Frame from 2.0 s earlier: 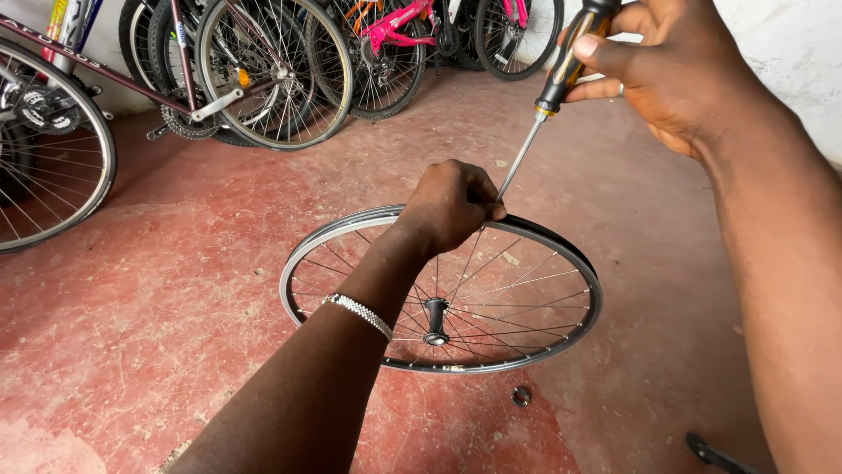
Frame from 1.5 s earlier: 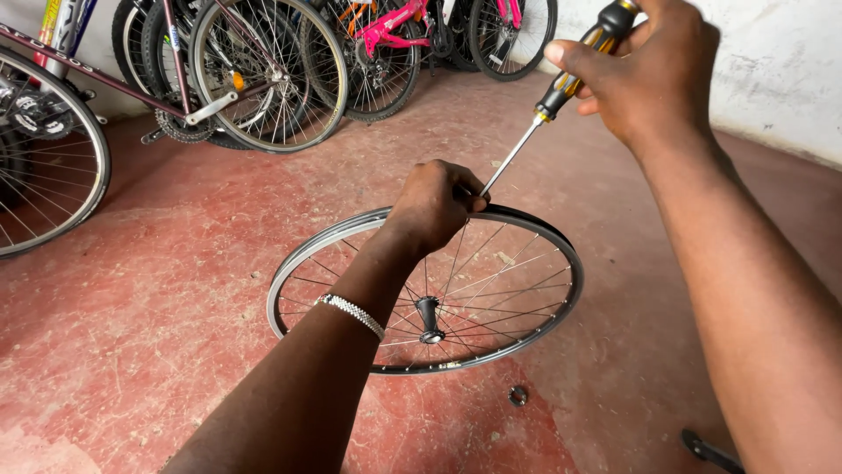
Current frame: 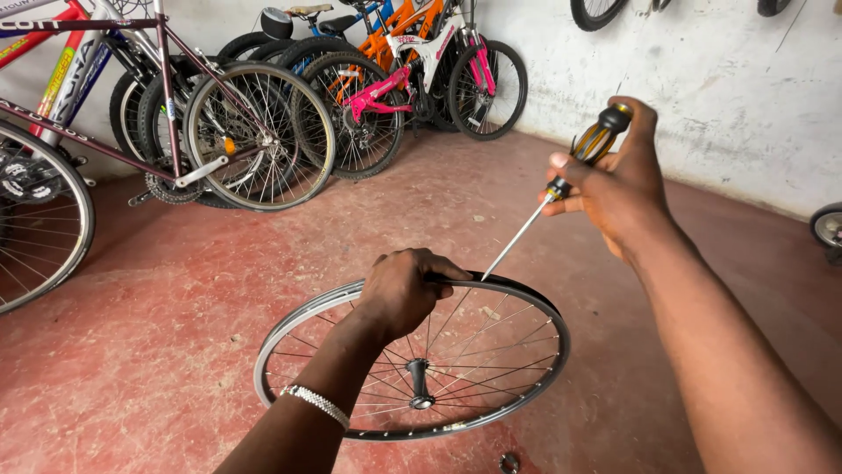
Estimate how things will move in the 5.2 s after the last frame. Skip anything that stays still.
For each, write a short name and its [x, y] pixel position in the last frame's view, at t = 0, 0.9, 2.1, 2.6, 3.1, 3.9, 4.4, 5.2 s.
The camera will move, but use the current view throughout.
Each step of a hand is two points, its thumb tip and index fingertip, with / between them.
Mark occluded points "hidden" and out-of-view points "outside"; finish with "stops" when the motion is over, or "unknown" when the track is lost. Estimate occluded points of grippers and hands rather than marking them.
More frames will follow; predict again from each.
spoked bicycle wheel without tire: [420, 379] [418, 382] [420, 385] [436, 359] stops
black and yellow screwdriver: [559, 188] [505, 188] [503, 193] [505, 200] [496, 214] [496, 219] [494, 220] [484, 212]
left hand: [441, 295]/[466, 282] [446, 293]/[444, 298] [453, 303]/[454, 305] [442, 313]/[459, 299] [450, 317]/[461, 299] stops
right hand: [561, 162]/[610, 99] [497, 171]/[553, 95] [501, 186]/[514, 139] [502, 190]/[513, 141] [496, 221]/[488, 171] [505, 222]/[490, 171] [500, 229]/[484, 170] [468, 192]/[471, 125]

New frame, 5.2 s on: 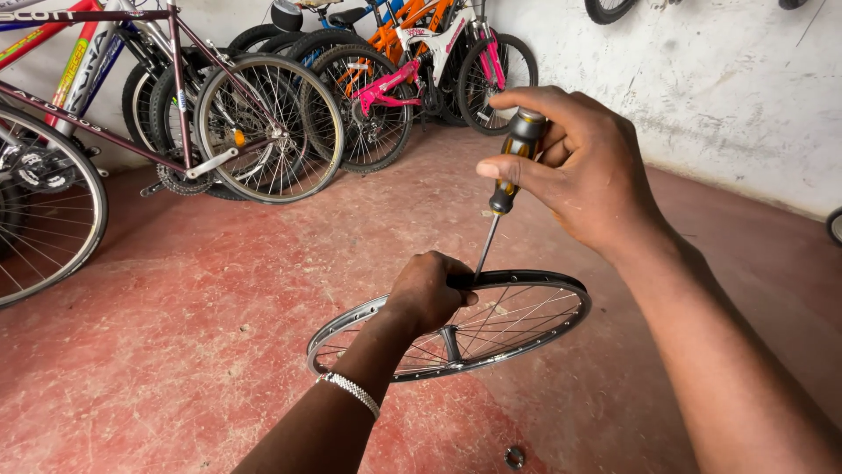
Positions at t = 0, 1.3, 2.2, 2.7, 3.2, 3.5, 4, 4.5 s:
black and yellow screwdriver: [503, 198] [488, 198] [503, 183] [502, 183] [518, 188] [531, 188] [537, 181] [527, 182]
right hand: [487, 177]/[492, 108] [507, 192]/[472, 85] [488, 153]/[514, 96] [506, 148]/[497, 88] [524, 171]/[542, 94] [543, 168]/[568, 105] [543, 161]/[574, 108] [522, 161]/[549, 99]

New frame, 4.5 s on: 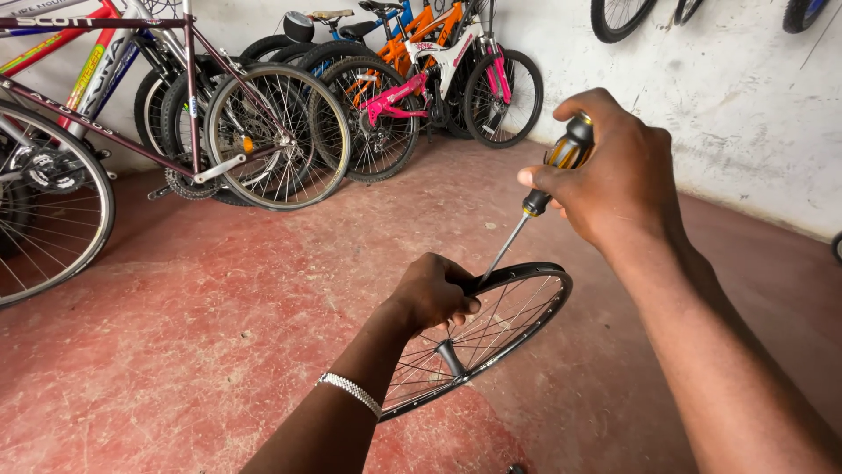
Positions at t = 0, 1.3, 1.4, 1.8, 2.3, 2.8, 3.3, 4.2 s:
spoked bicycle wheel without tire: [450, 358] [449, 358] [448, 358] [446, 361] [438, 357] [435, 343] stops
black and yellow screwdriver: [537, 200] [557, 187] [556, 194] [549, 201] [527, 202] [504, 218] [497, 225] [487, 210]
left hand: [477, 307]/[479, 296] [473, 303]/[475, 291] [465, 301]/[474, 289] [490, 317]/[479, 280] [451, 299]/[450, 296] [439, 299]/[439, 300] [442, 302]/[442, 303] [461, 301]/[440, 309]
right hand: [533, 179]/[561, 119] [557, 154]/[574, 155] [558, 161]/[572, 161] [554, 166]/[569, 168] [521, 175]/[529, 167] [498, 201]/[498, 178] [487, 226]/[482, 202] [487, 193]/[489, 119]

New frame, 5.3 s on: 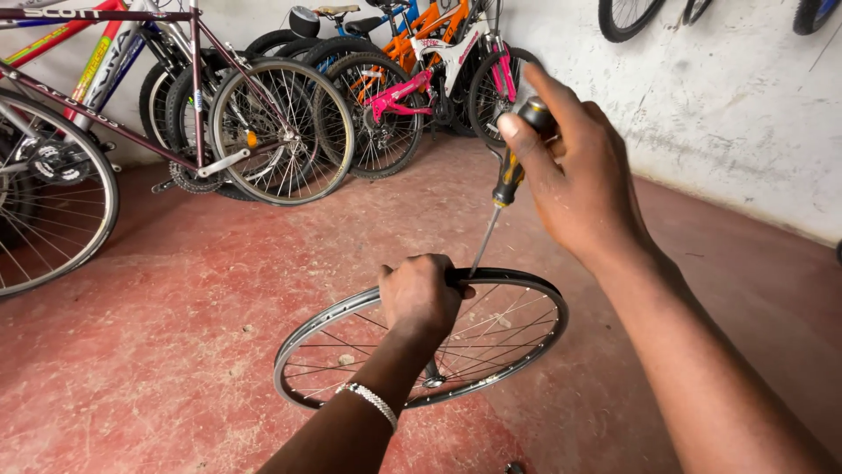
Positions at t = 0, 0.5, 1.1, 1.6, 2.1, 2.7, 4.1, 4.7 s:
black and yellow screwdriver: [505, 188] [515, 184] [518, 182] [517, 185] [525, 187] [520, 186] [526, 185] [518, 199]
left hand: [467, 288]/[457, 295] [442, 284]/[453, 283] [470, 293]/[456, 290] [475, 296]/[459, 295] [477, 295]/[461, 293] [483, 296]/[465, 297] [477, 286]/[465, 286] [460, 286]/[461, 271]
right hand: [511, 128]/[529, 71] [520, 153]/[553, 67] [539, 152]/[552, 74] [540, 140]/[545, 83] [541, 154]/[553, 84] [517, 162]/[546, 92] [532, 173]/[552, 88] [522, 172]/[513, 191]

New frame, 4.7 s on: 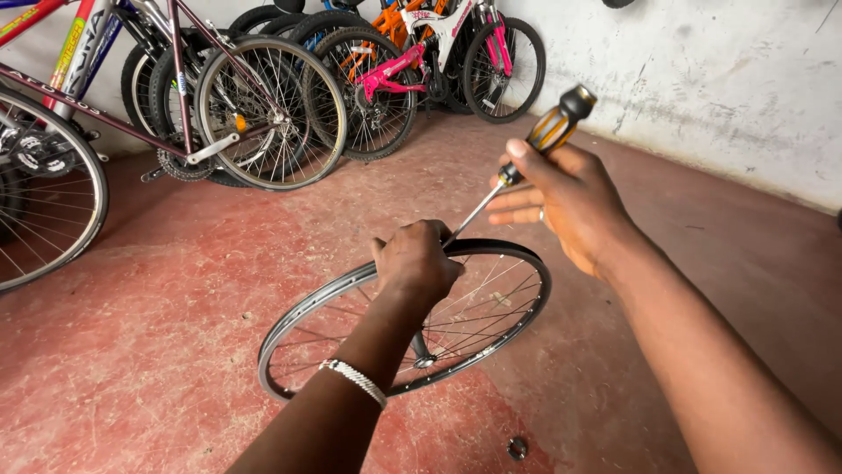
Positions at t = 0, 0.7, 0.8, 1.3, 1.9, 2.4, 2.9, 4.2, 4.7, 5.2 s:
spoked bicycle wheel without tire: [418, 342] [436, 323] [440, 320] [441, 323] [443, 322] [443, 316] [432, 328] stops
black and yellow screwdriver: [512, 171] [534, 178] [529, 183] [521, 185] [539, 184] [534, 178] [532, 181] [524, 168] [524, 172] [530, 177]
left hand: [456, 265]/[456, 250] [446, 291]/[448, 272] [447, 295]/[451, 275] [453, 298]/[454, 277] [461, 297]/[461, 278] [463, 286]/[462, 270] [461, 289]/[458, 272] stops
right hand: [516, 142]/[507, 163] [549, 150]/[533, 170] [535, 160]/[524, 176] [506, 177]/[518, 189] [516, 185]/[628, 70] [509, 185]/[584, 90] [509, 180]/[587, 89] [540, 128]/[569, 69] [538, 117]/[558, 74] [528, 133]/[563, 77]

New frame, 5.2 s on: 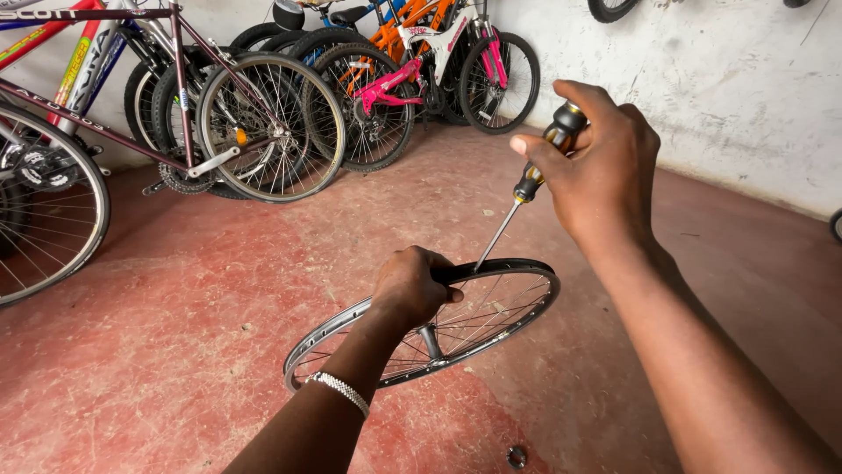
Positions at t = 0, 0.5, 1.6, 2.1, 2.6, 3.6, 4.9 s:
left hand: [456, 301]/[455, 282] [458, 304]/[457, 285] [455, 302]/[469, 285] [459, 299]/[473, 280] [458, 298]/[470, 278] [453, 296]/[467, 277] [437, 293]/[448, 271]
right hand: [525, 144]/[558, 90] [518, 136]/[551, 103] [525, 166]/[575, 66] [516, 184]/[523, 184] [522, 185]/[524, 183] [506, 205]/[593, 75] [531, 150]/[570, 153]

